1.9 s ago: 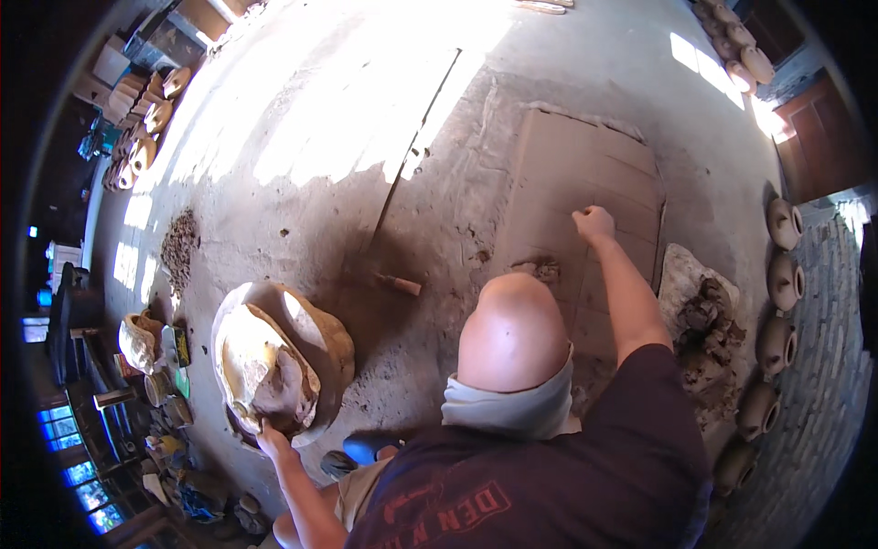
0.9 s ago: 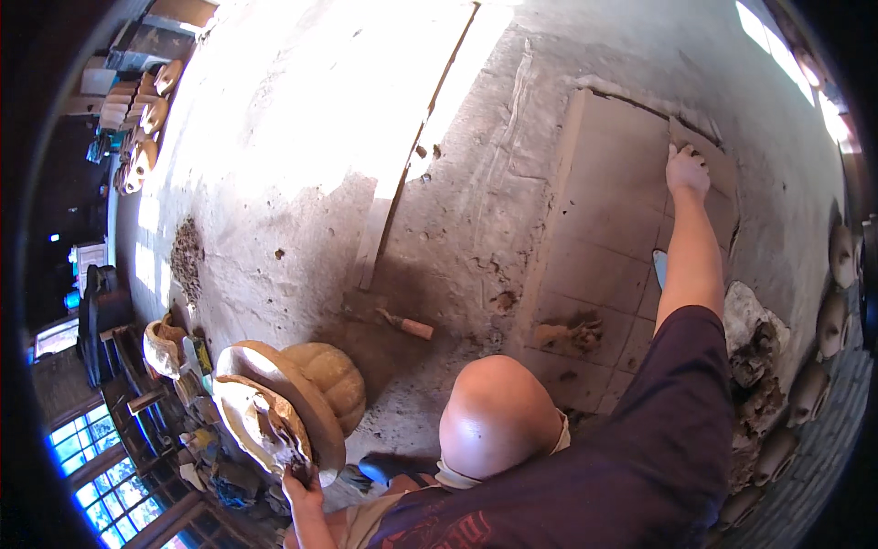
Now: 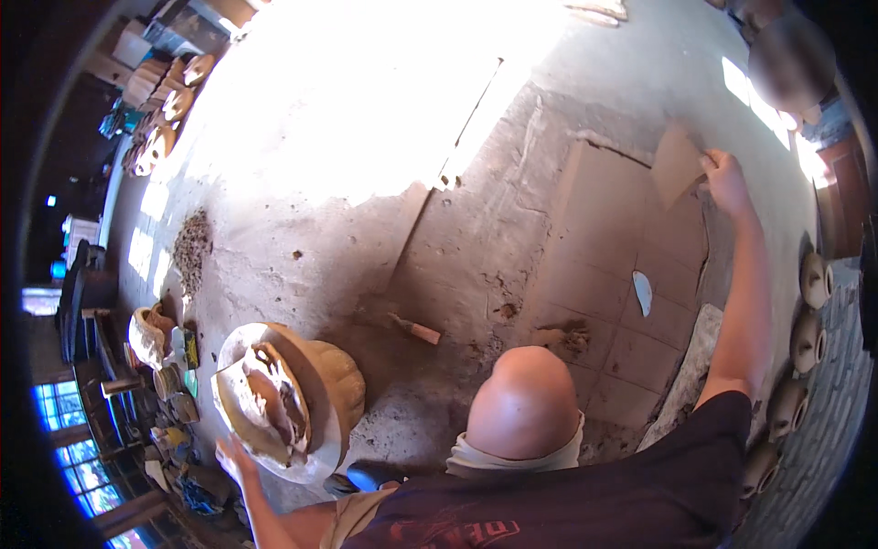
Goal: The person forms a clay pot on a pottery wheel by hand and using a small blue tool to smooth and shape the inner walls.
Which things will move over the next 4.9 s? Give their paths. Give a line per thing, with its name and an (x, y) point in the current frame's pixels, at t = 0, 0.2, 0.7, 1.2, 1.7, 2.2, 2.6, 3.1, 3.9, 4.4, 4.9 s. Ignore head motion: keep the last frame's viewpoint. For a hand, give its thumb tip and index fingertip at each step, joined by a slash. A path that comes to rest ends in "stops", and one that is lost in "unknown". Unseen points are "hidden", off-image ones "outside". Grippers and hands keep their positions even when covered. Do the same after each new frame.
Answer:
white plaster mold: (263, 404) (276, 389) (294, 367) (278, 408) (276, 397) (276, 397) (276, 397) (275, 399) (271, 405) (272, 401) (283, 405)
cut clay slab piece: (676, 165) (610, 156) (301, 324) (157, 492) (229, 474) (263, 450) stops
round pottery wheel: (283, 402) (283, 402) (283, 402) (283, 402) (283, 402) (283, 402) (283, 402) (283, 402) (275, 418) stops
left hand: (230, 435)/(219, 439) (251, 422)/(250, 423) (257, 427)/(261, 430) (227, 478)/(229, 463) (223, 463)/(217, 446) (249, 440)/(241, 428) (243, 438)/(236, 427) (229, 437)/(224, 435) (245, 446)/(233, 446) (243, 441)/(232, 440) (255, 456)/(247, 442)
right hand: (702, 155)/(702, 152) (652, 133)/(648, 123) (284, 278)/(303, 257) (132, 471)/(133, 448) (246, 467)/(238, 442) (276, 440)/(283, 425) (287, 428)/(296, 419) (286, 439)/(298, 429) (292, 428)/(298, 417) (289, 430)/(293, 418) (177, 479)/(168, 440)

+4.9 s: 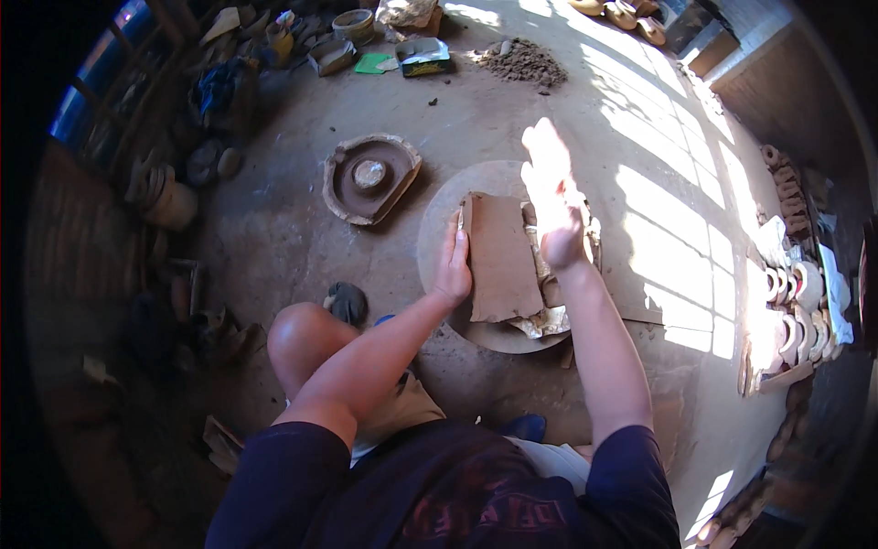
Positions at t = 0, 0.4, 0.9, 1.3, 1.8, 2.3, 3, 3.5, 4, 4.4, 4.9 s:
white plaster mold: (535, 268) (541, 261) (536, 265) (534, 267) (530, 259) (539, 250) (539, 241) stops
cut clay slab piece: (502, 258) (491, 274) (486, 255) (493, 255) (503, 265) (506, 268) (513, 276) (522, 281) stops
left hand: (461, 231)/(457, 208) (464, 228)/(459, 209) (463, 215)/(472, 202) (466, 215)/(472, 203) (471, 233)/(473, 213) (467, 213)/(475, 207) (494, 270)/(476, 252) (514, 293)/(486, 267) (509, 290)/(481, 268) (502, 281)/(478, 260) (497, 278)/(477, 253)
right hand: (563, 172)/(544, 126) (530, 173)/(530, 139) (487, 255)/(497, 189) (505, 279)/(530, 224) (531, 294)/(577, 236) (525, 275)/(575, 228) (523, 270)/(567, 218) (518, 265)/(569, 223) (506, 252)/(562, 215) (502, 241)/(566, 209) (497, 242)/(560, 208)

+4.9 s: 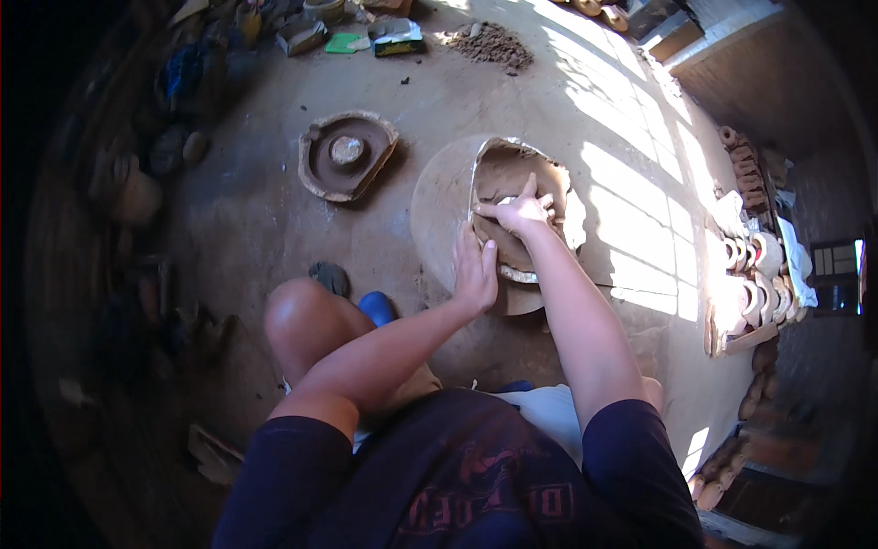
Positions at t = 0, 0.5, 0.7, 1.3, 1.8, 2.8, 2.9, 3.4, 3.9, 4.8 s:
white plaster mold: (524, 206) (528, 209) (529, 214) (525, 216) (525, 223) (525, 228) (519, 226) (522, 229) (525, 229) (524, 222)
cut clay slab piece: (508, 247) (517, 244) (513, 250) (495, 242) (489, 231) (490, 218) (483, 216) (490, 216) (496, 223) (494, 231)
left hand: (490, 243)/(467, 221) (473, 227)/(458, 208) (475, 231)/(448, 214) (463, 208)/(453, 188) (460, 187)/(455, 168) (471, 164)/(472, 156) (467, 159)/(469, 153) (473, 160)/(475, 155) (467, 171)/(466, 160) (462, 188)/(455, 176)
right hand: (486, 210)/(543, 177) (507, 202)/(510, 177) (496, 216)/(476, 207) (497, 237)/(493, 239) (493, 237)/(498, 245) (521, 241)/(495, 208) (521, 260)/(493, 222) (541, 268)/(510, 237) (550, 266)/(569, 230) (526, 258)/(569, 248)

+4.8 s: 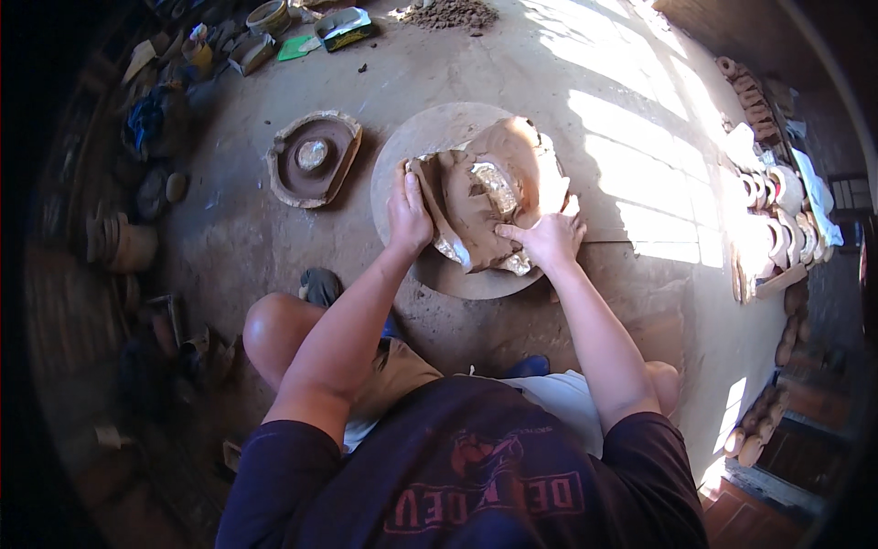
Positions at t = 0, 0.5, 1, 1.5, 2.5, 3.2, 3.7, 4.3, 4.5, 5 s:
white plaster mold: (491, 195) (481, 197) (489, 193) (489, 190) (487, 183) (484, 178) (482, 188) (482, 200) (492, 200) (494, 205)
cut clay slab piece: (460, 211) (455, 214) (462, 214) (467, 224) (474, 227) (477, 225) (482, 210) (467, 217) (471, 214) (463, 217)
left hand: (411, 175)/(407, 162) (405, 172)/(403, 155) (408, 175)/(411, 166) (424, 197)/(419, 190) (472, 240)/(436, 223) (465, 232)/(432, 215) (433, 202)/(415, 188) (407, 166)/(413, 155) (414, 158)/(422, 147) (417, 149)/(425, 141)
right hand: (501, 234)/(552, 213) (499, 232)/(549, 163) (490, 231)/(538, 162) unknown

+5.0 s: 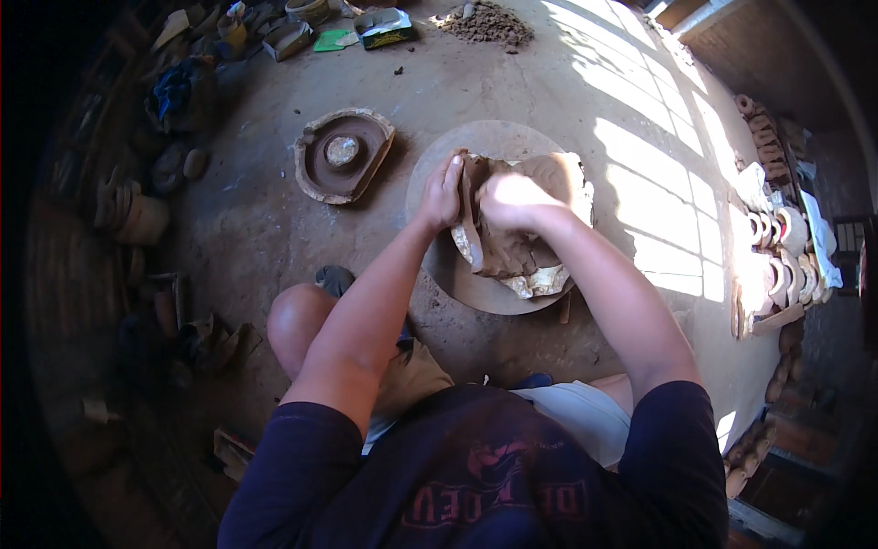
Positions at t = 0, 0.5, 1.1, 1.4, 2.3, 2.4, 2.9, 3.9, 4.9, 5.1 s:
white plaster mold: (524, 222) (524, 221) (522, 219) (520, 220) (515, 215) (518, 215) (518, 205) (531, 206) (509, 217) (498, 219)
cut clay slab piece: (494, 231) (489, 210) (486, 210) (487, 213) (486, 218) (490, 220) (490, 224) (505, 245) (471, 208) (462, 202)
left hand: (457, 158)/(463, 151) (464, 149)/(469, 147) (459, 150)/(460, 147) (455, 152)/(454, 148) (449, 161)/(451, 153) (450, 166)/(453, 158) (447, 192)/(446, 181) (457, 194)/(457, 191) (465, 163)/(438, 159) (459, 172)/(432, 163)
right hand: (489, 204)/(492, 210) (510, 263)/(498, 244) (534, 283)/(509, 251) (532, 245)/(541, 202) (505, 241)/(550, 179) (506, 241)/(553, 179) (489, 225)/(541, 165) (477, 215)/(480, 215) (614, 268)/(608, 260) (635, 276)/(631, 277)

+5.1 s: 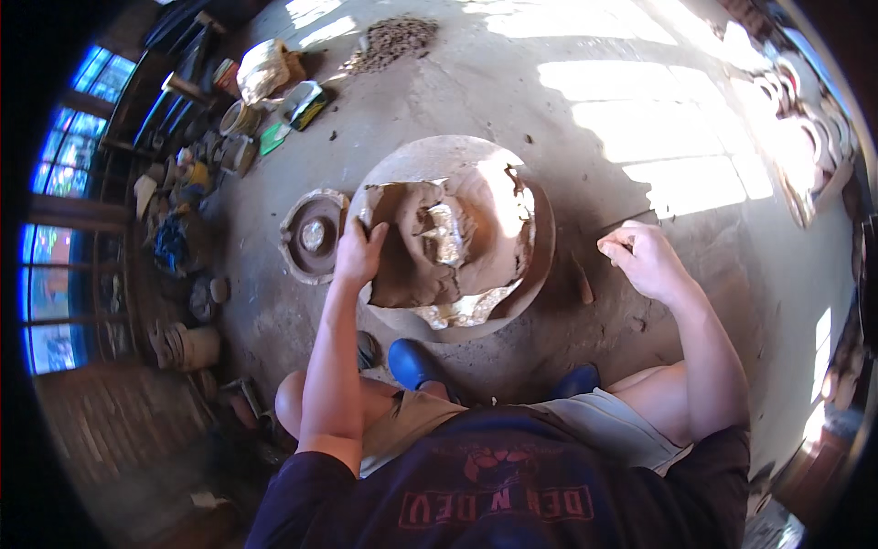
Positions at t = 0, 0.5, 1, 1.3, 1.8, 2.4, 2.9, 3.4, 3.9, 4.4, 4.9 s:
white plaster mold: (449, 244) (429, 241) (427, 213) (416, 195) (424, 201) (419, 208) (413, 211) (396, 207) (412, 211) (444, 230) (436, 236)
cut clay slab piece: (405, 247) (383, 250) (381, 216) (376, 198) (389, 203) (374, 222) (369, 224) (360, 212) (372, 212) (405, 234) (390, 242)
small clump of clay scraps: hidden hidden (661, 371) (661, 371) (661, 371) (662, 357) (632, 391) (666, 451) (688, 495) hidden hidden
left hand: (383, 225)/(363, 226) (371, 224)/(353, 213) (380, 234)/(369, 220) (376, 214)/(381, 218) (382, 218)/(387, 226) (374, 240)/(379, 246) (374, 244)/(373, 246) (366, 231)/(372, 238) (379, 237)/(381, 238) (390, 248)/(384, 252) (383, 235)/(360, 243)
right hand: (605, 245)/(605, 246) (645, 287)/(643, 288) (741, 343)/(737, 347) (737, 462)/(738, 449) (610, 483)/(617, 485) (651, 347)/(662, 348) (630, 396)/(646, 389) (701, 411)/(692, 417) (682, 489)/(692, 491) (702, 380)/(709, 373) (700, 382)/(707, 379)

